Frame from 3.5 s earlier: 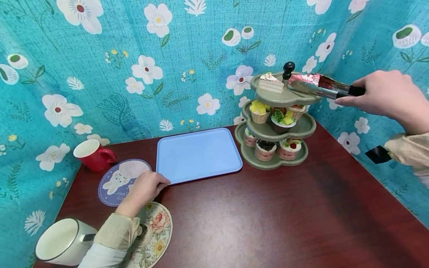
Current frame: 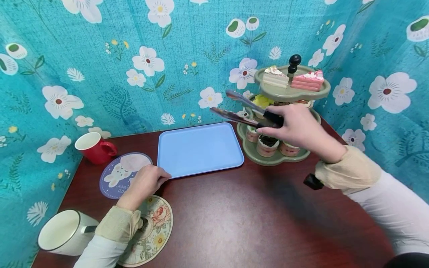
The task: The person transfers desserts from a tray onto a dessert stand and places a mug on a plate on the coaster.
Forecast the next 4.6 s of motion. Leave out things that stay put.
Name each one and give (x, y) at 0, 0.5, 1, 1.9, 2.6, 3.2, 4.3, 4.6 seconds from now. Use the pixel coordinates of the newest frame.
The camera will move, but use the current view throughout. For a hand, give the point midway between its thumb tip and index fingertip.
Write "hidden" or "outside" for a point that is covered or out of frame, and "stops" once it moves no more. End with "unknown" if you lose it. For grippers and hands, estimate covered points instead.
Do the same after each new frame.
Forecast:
metal tongs with black handles: (256, 115) (227, 137) (221, 148) (219, 153) stops
round floral coaster: (149, 231) (149, 231) (149, 231) (149, 231) (149, 231) (149, 231) (149, 231) (140, 228)
left hand: (172, 179) (172, 179) (172, 179) (172, 178) (172, 178) (171, 178) (160, 161) (161, 162)
right hand: (264, 121) (235, 139) (226, 150) (225, 159) (226, 160) (218, 158) (174, 238) (169, 241)

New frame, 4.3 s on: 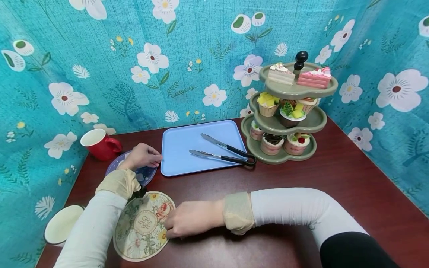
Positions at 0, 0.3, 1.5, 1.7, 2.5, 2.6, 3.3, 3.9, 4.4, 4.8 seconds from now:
round floral coaster: (145, 225) (144, 225) (154, 224) (167, 223) (229, 209) (238, 207) (287, 194) (314, 186) (325, 184) (329, 183)
right hand: (178, 235) (173, 237) (187, 232) (201, 225) (262, 208) (269, 205) (319, 191) (348, 185) (363, 185) (367, 185)

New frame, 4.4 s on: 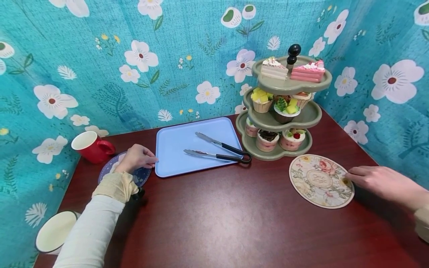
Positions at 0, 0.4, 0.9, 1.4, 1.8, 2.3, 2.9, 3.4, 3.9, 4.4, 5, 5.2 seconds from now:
white mug with black rim: (57, 232) (57, 232) (57, 232) (57, 232) (57, 232) (57, 232) (58, 237) (59, 236) (61, 235) (76, 225) (113, 196) (127, 188)
left hand: (160, 160) (160, 160) (160, 161) (157, 154) (116, 154) (49, 203) (67, 221) (70, 224) (76, 225) (83, 218) (119, 186) (131, 180)

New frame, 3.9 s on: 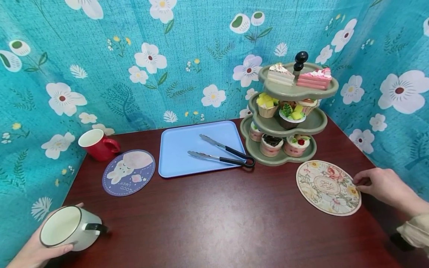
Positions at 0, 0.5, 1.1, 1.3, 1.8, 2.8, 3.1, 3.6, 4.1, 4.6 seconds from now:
white mug with black rim: (70, 229) (85, 220) (124, 193) (137, 186) (167, 174) (208, 161) (215, 160) (224, 162) stops
left hand: (80, 221) (87, 214) (124, 184) (136, 179) (169, 167) (214, 157) (222, 156) (230, 157) stops
right hand: (361, 188) (361, 188) (360, 187) (360, 187) (360, 187) (348, 177) (318, 171) (272, 163) (252, 166) (247, 171)

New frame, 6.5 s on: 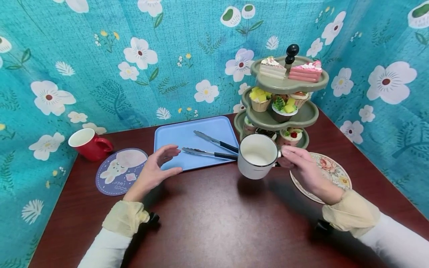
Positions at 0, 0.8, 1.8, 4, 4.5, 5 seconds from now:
white mug with black rim: (257, 156) (306, 156) hidden hidden (327, 169) (327, 169)
left hand: (183, 157) (173, 171) stops
right hand: (291, 156) (346, 157) unknown

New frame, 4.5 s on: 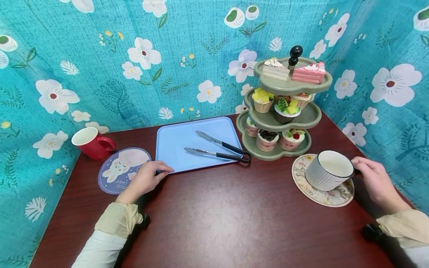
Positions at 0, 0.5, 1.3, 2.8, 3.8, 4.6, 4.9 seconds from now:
purple bunny coaster: (123, 170) (123, 170) (123, 170) (128, 176) (147, 201) (195, 207) (195, 207)
left hand: (174, 172) (174, 173) (144, 177) (135, 202) (163, 210) (222, 212) (229, 216)

